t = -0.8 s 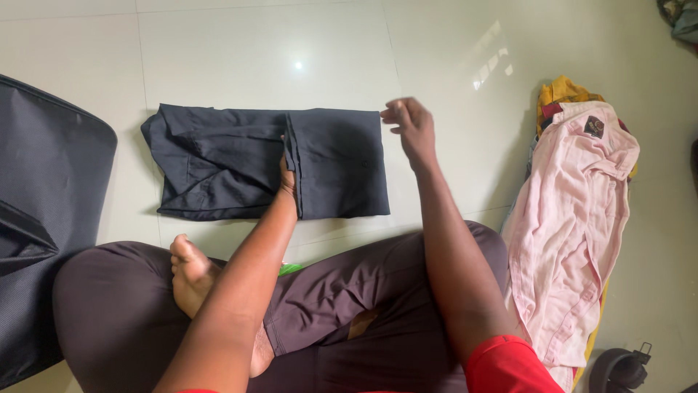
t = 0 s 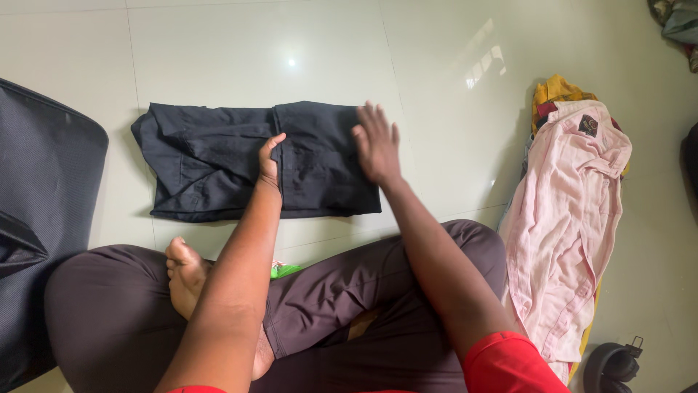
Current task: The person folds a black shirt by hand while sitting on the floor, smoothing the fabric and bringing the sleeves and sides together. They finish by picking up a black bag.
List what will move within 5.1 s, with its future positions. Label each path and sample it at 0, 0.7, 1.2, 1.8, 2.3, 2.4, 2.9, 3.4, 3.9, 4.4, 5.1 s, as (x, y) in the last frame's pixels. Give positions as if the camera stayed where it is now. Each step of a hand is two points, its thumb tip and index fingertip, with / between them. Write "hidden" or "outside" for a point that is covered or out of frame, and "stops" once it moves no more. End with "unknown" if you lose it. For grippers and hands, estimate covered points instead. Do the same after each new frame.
black collared shirt: (262, 160) (267, 157) (305, 151) (300, 144) (303, 146) (304, 146) (310, 148) (308, 119) (312, 159) (309, 171) (309, 180)
left hand: (282, 135)/(297, 137) (307, 157)/(284, 129) (325, 152)/(308, 131) (263, 137)/(293, 125) (253, 129)/(280, 127) (278, 143)/(259, 133) (276, 147)/(257, 142) (226, 118)/(274, 122) (271, 145)/(253, 141) (308, 117)/(290, 101) (284, 130)/(284, 129)
right hand: (356, 130)/(361, 108) (357, 136)/(370, 116) (399, 133)/(397, 134) (332, 118)/(329, 116) (313, 149)/(319, 121) (314, 150)/(321, 122) (345, 134)/(359, 130) (315, 185)/(293, 160) (358, 146)/(374, 136) (341, 118)/(340, 110) (351, 128)/(350, 136)

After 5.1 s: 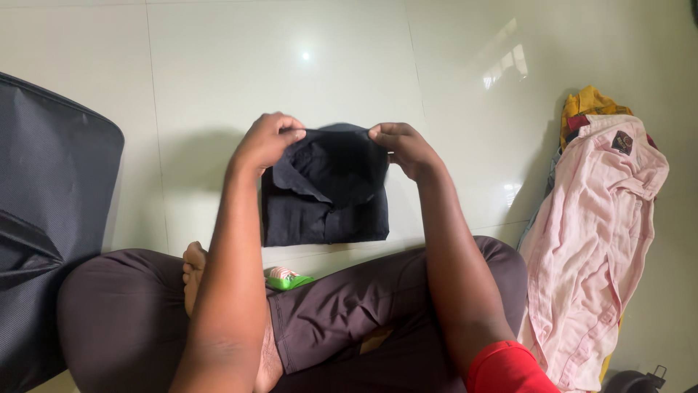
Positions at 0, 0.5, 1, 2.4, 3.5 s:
black collared shirt: (325, 186) (325, 186) (327, 183) (341, 189) (343, 183)
left hand: (301, 133)/(301, 131) (290, 140)/(293, 136) (286, 142)/(286, 135) (310, 205)/(288, 191) outside
right hand: (371, 133)/(369, 141) (384, 138)/(384, 118) (383, 132)/(382, 129) (375, 188)/(398, 154) (348, 197)/(356, 185)

